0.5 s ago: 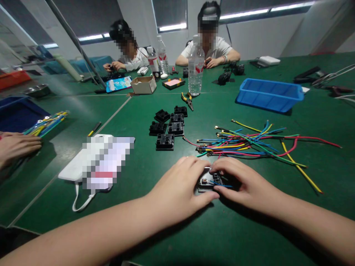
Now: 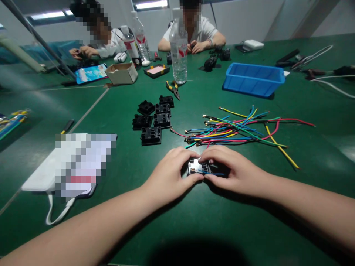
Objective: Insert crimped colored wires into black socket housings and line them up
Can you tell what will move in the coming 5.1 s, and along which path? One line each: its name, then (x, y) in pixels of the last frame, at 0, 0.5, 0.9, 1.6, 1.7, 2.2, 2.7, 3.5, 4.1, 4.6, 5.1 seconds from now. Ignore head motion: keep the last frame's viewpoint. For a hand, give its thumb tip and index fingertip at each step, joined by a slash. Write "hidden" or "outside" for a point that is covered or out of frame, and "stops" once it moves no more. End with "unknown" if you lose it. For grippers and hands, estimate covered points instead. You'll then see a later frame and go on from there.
red crimped wire: (269, 136) (269, 136) (269, 136) (269, 136) (269, 136) (269, 136) (262, 137) (249, 141) (246, 146) (244, 151) (243, 151)
left hand: (204, 178)/(201, 160) (201, 165)/(199, 161) (202, 161)/(198, 160) (204, 167)/(200, 163) (206, 168)/(202, 165) (202, 171)/(204, 162) (203, 172)/(203, 162) (187, 152)/(190, 152) (191, 154)/(193, 155) stops
right hand: (208, 176)/(199, 165) (206, 178)/(198, 166) (205, 173)/(198, 164) (211, 177)/(202, 164) (210, 178)/(202, 165) (209, 174)/(201, 160) (221, 144)/(217, 140) (222, 146)/(218, 147) (222, 154)/(215, 153) (220, 161)/(215, 160) (219, 159)/(214, 160)

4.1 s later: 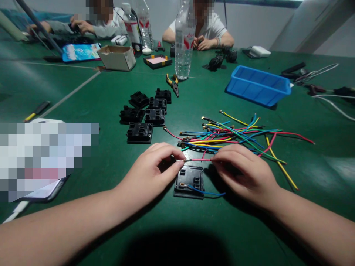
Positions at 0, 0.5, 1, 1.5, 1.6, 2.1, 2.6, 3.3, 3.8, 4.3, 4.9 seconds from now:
red crimped wire: (247, 159) (244, 165) (243, 165) (243, 166) (243, 166) (254, 160) (256, 162) stops
left hand: (183, 161)/(185, 162) (183, 161)/(186, 162) (183, 161)/(185, 162) (184, 162)/(185, 163) (183, 162)/(185, 163) (174, 160)/(182, 154) (171, 166)/(189, 159) (177, 161)/(181, 159) (175, 167)/(179, 162) (175, 160)/(173, 160) (174, 161)/(170, 163)
right hand: (219, 165)/(211, 163) (215, 173)/(210, 172) (214, 171)/(208, 171) (214, 171)/(209, 171) (214, 171)/(209, 171) (216, 161)/(212, 160) stops

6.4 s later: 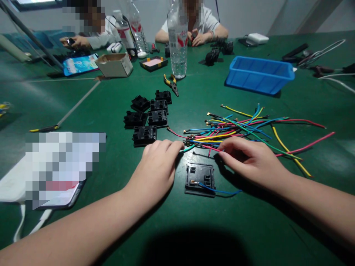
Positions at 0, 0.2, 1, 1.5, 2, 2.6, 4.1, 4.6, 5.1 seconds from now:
red crimped wire: (266, 155) (267, 153) (266, 155) (256, 154) (250, 158) (253, 161) (249, 166) (246, 166) (245, 165)
left hand: (173, 157)/(182, 151) (171, 156)/(183, 148) (174, 148)/(175, 142) (189, 157)/(189, 158) (189, 152)/(186, 159) (194, 161)/(192, 167) (199, 184)/(201, 174) stops
right hand: (221, 155)/(219, 156) (221, 155)/(219, 156) (221, 157)/(218, 158) (220, 161)/(212, 160) (220, 162)/(210, 158) (228, 173)/(206, 162) (222, 180)/(225, 184) (222, 183)/(218, 180) (222, 181)/(216, 179)

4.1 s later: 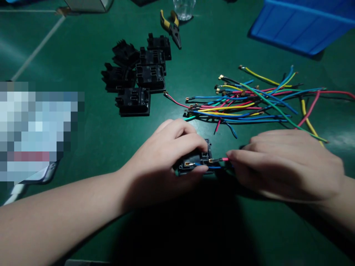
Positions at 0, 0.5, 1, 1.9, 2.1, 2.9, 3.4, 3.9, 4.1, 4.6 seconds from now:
left hand: (202, 165)/(205, 153) (203, 165)/(203, 152) (205, 164)/(204, 152) (189, 168)/(202, 171) (190, 168)/(203, 170) (190, 167)/(203, 167) stops
right hand: (234, 162)/(234, 166) (231, 165)/(227, 162) (233, 163)/(223, 159) (232, 166)/(221, 160) (231, 164)/(218, 158) (232, 165)/(221, 159) (233, 166)/(220, 160) stops

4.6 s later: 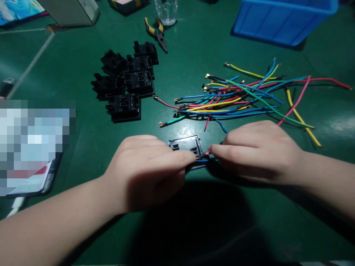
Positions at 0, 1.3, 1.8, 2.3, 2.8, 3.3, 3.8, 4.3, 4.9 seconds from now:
black socket housing with blue wire: (186, 151) (189, 153) (187, 154) (186, 152) (187, 152) (188, 151) (187, 154) (191, 150) (184, 159)
red crimped wire: (262, 140) (261, 139) (260, 140) (260, 139) (260, 139) (274, 136) (277, 144) (265, 149) (265, 149)
left hand: (182, 165)/(193, 163) (181, 180)/(189, 183) (186, 182)/(186, 184) (184, 179)/(184, 184) unknown
right hand: (223, 160)/(208, 155) (222, 162)/(204, 156) (225, 164)/(204, 157) (222, 163)/(203, 157) (222, 163)/(202, 157) (213, 169)/(199, 156) (206, 161)/(199, 152) (212, 133)/(208, 122) (238, 65)/(243, 51)

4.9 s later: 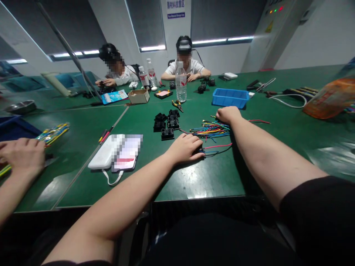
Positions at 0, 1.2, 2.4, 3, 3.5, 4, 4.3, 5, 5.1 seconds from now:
black socket housing with blue wire: (197, 151) (196, 148) (196, 147) (195, 149) (210, 149) (208, 148) (208, 150) stops
left hand: (205, 156)/(201, 147) (201, 153)/(200, 145) (200, 153)/(201, 145) (200, 153)/(199, 146) (215, 152)/(212, 145) (211, 153)/(211, 146) (211, 154)/(211, 147) stops
right hand: (216, 116)/(217, 111) (226, 93)/(221, 97) (213, 130)/(209, 120) (210, 134)/(203, 124) (211, 131)/(206, 126) (243, 122)/(245, 122) (242, 124)/(243, 124) (230, 107)/(226, 107) (224, 104)/(221, 101)

